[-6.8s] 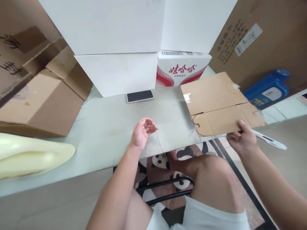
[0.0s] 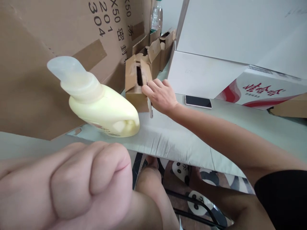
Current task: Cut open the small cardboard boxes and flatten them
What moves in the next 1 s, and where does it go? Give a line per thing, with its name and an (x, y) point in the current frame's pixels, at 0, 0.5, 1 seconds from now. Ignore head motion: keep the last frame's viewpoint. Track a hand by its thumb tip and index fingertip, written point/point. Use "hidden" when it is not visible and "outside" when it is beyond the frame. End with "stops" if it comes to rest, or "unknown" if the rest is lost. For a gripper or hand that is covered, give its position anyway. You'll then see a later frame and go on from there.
white utility knife: (150, 107) (150, 89) hidden
right hand: (148, 92)/(144, 91) (152, 86)/(148, 80) unknown

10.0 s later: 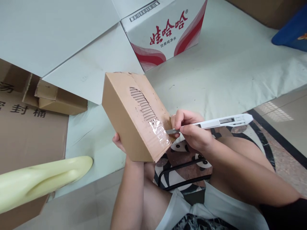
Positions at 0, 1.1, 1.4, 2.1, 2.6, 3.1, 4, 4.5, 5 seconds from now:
white utility knife: (213, 123) (214, 120) (213, 121) (213, 120) (213, 118) (212, 117) (222, 111) (186, 135) (183, 130)
small cardboard box with torn patch: (137, 117) (135, 115) (136, 117) (136, 116) (137, 115) (137, 116) (129, 114) (135, 113) (146, 113)
right hand: (178, 130)/(179, 131) (177, 127)/(177, 128) (176, 124)/(176, 127) (176, 122)/(177, 125) (176, 119)/(177, 124) (182, 110)/(178, 118) (200, 92)/(196, 104) (163, 128)/(170, 120) (161, 134)/(170, 115)

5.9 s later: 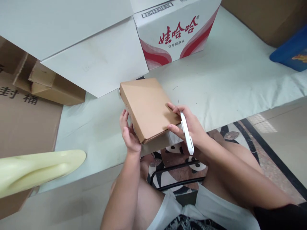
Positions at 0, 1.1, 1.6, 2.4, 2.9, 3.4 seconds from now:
white utility knife: (186, 131) (179, 139) (185, 142) (177, 147) (188, 144) (196, 133)
left hand: (123, 126)/(128, 112) (147, 132)/(139, 120) unknown
right hand: (165, 128)/(172, 115) (156, 144)/(168, 124) (161, 135)/(170, 122) (159, 140)/(165, 129) (166, 134)/(175, 122) (173, 119)/(182, 115)

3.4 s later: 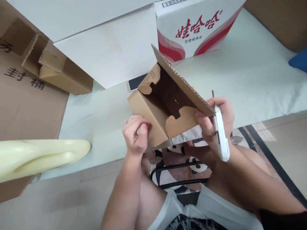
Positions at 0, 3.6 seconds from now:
white utility knife: (220, 130) (252, 125)
small cardboard box with torn patch: (169, 102) (158, 100)
left hand: (147, 124)/(150, 130) (131, 113)/(140, 101)
right hand: (195, 113)/(203, 110) (212, 113)/(207, 112)

